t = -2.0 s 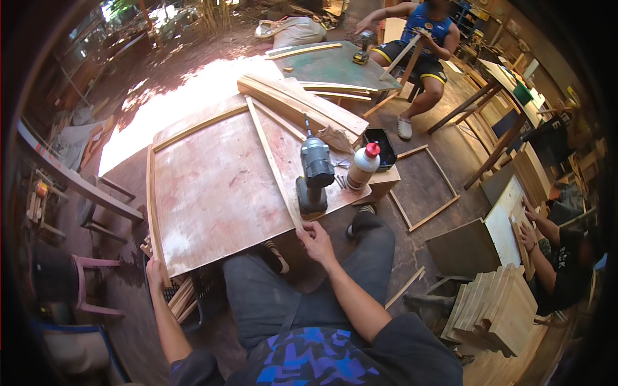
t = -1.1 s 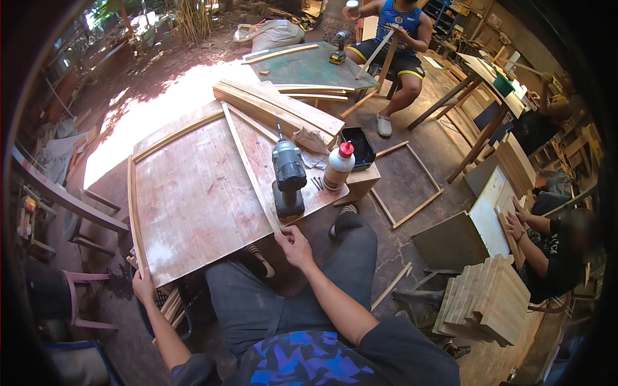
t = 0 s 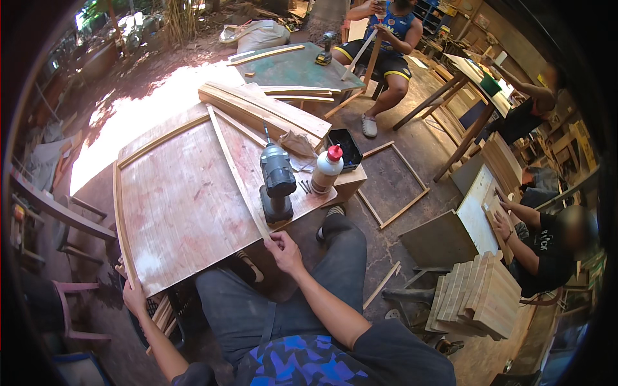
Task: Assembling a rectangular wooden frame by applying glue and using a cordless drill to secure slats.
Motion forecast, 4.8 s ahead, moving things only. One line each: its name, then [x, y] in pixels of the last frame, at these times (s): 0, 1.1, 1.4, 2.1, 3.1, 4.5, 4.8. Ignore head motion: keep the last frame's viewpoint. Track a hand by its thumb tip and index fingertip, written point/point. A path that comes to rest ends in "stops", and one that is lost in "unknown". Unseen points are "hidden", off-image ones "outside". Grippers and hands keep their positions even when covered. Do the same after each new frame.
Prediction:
three-sided wooden slat frame: [162, 138] [152, 152] [152, 153] [154, 152] [156, 144] stops
left hand: [135, 279]/[132, 279] [134, 281]/[139, 292] [125, 278]/[141, 293] [123, 273]/[138, 289] [136, 281]/[143, 279] [130, 280]/[141, 286] [129, 278]/[140, 284]
right hand: [266, 241]/[270, 238] [262, 242]/[262, 232] [261, 245]/[254, 226] [269, 242]/[262, 224] [273, 252]/[273, 229] [264, 248]/[265, 252] [264, 246]/[267, 250]

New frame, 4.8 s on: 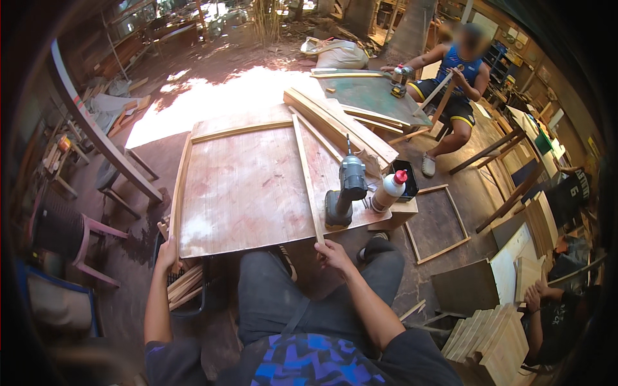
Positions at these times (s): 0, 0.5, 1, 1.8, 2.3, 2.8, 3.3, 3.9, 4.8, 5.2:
left hand: [172, 235]/[180, 245] [171, 238]/[173, 238] [179, 242]/[183, 236] [180, 222]/[182, 222] [179, 209]/[176, 214] stops
right hand: [315, 244]/[315, 250] [327, 250]/[333, 231] [327, 242]/[331, 230] [333, 241]/[337, 241] [395, 259]/[399, 257] [397, 257]/[403, 255] [399, 263]/[408, 257] [422, 152]/[420, 143] [403, 122]/[396, 106] [391, 127]/[385, 114]

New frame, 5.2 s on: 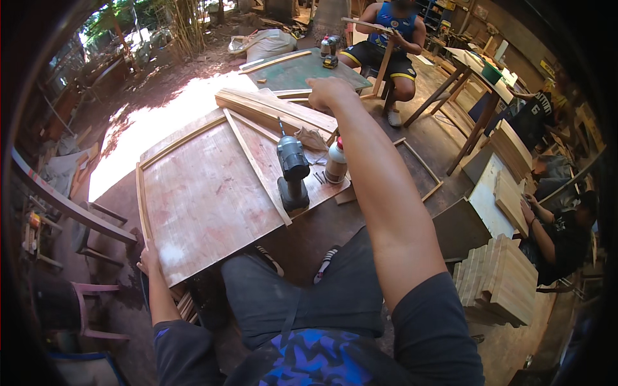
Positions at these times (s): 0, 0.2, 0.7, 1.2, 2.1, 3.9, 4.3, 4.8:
teal and black cordless drill: [293, 169] [293, 169] [293, 169] [293, 169] [293, 169] [293, 169] [295, 167] [344, 196]
left hand: [148, 238]/[149, 247] [148, 239]/[149, 248] [148, 240]/[149, 250] [148, 239]/[149, 249] [182, 202]/[180, 171] [154, 247]/[149, 249] [154, 244]/[151, 246] [164, 265]/[153, 253]
right hand: [319, 97]/[312, 87] [316, 93]/[309, 83] [313, 99]/[310, 88] [318, 98]/[314, 81] [346, 135]/[324, 115] [328, 205]/[329, 191] [291, 187]/[303, 174] [337, 208]/[339, 189]

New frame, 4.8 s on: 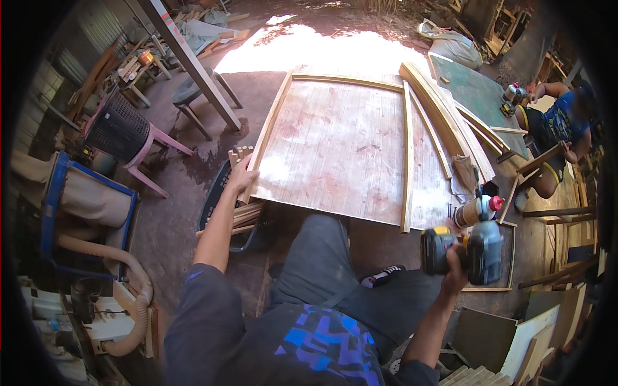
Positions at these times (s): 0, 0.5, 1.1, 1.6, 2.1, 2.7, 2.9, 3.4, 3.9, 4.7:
three-sided wooden slat frame: [349, 80] [348, 81] [351, 85] [352, 84] [358, 83] [360, 82] [355, 81] [351, 79] [355, 80] [364, 80]
teal and black cordless drill: [467, 252] [454, 301] [459, 188] stops
right hand: [449, 251]/[462, 238] [444, 297]/[455, 288] [449, 190]/[461, 185] [423, 229]/[446, 220] [395, 235]/[410, 219] [405, 229]/[420, 214] [406, 227]/[421, 211] [409, 221]/[416, 205] [407, 222]/[415, 205] [400, 225]/[411, 208]

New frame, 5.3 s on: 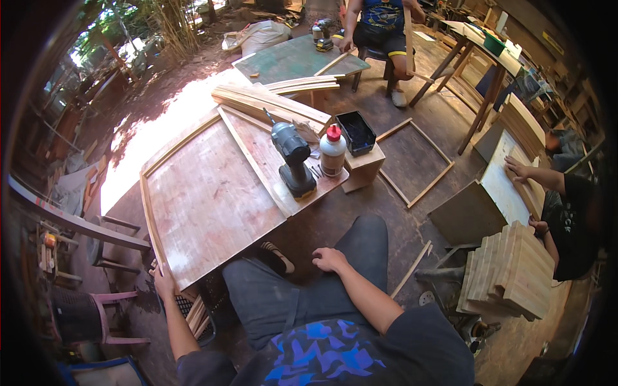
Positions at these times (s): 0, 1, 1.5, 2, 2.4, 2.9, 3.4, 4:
right hand: [314, 256]/[312, 246] [311, 255]/[311, 249] [321, 237]/[320, 234] [318, 227]/[318, 230] [301, 223]/[302, 215] [358, 231]/[364, 216] [358, 204]/[366, 189] [282, 166]/[292, 155]

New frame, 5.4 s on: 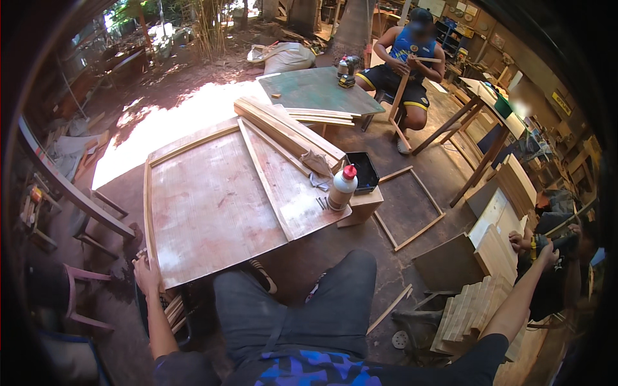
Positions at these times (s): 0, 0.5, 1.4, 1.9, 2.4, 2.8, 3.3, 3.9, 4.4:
left hand: [151, 258]/[145, 255] outside outside [292, 307]/[289, 300] [307, 315]/[295, 319] [308, 309]/[299, 313] [304, 306]/[298, 306] stops
right hand: [549, 238]/[552, 247] [358, 245]/[361, 241] [379, 247]/[382, 248] [364, 252]/[368, 252] [355, 256]/[361, 255] [343, 272]/[348, 265] [330, 285]/[333, 279] stops

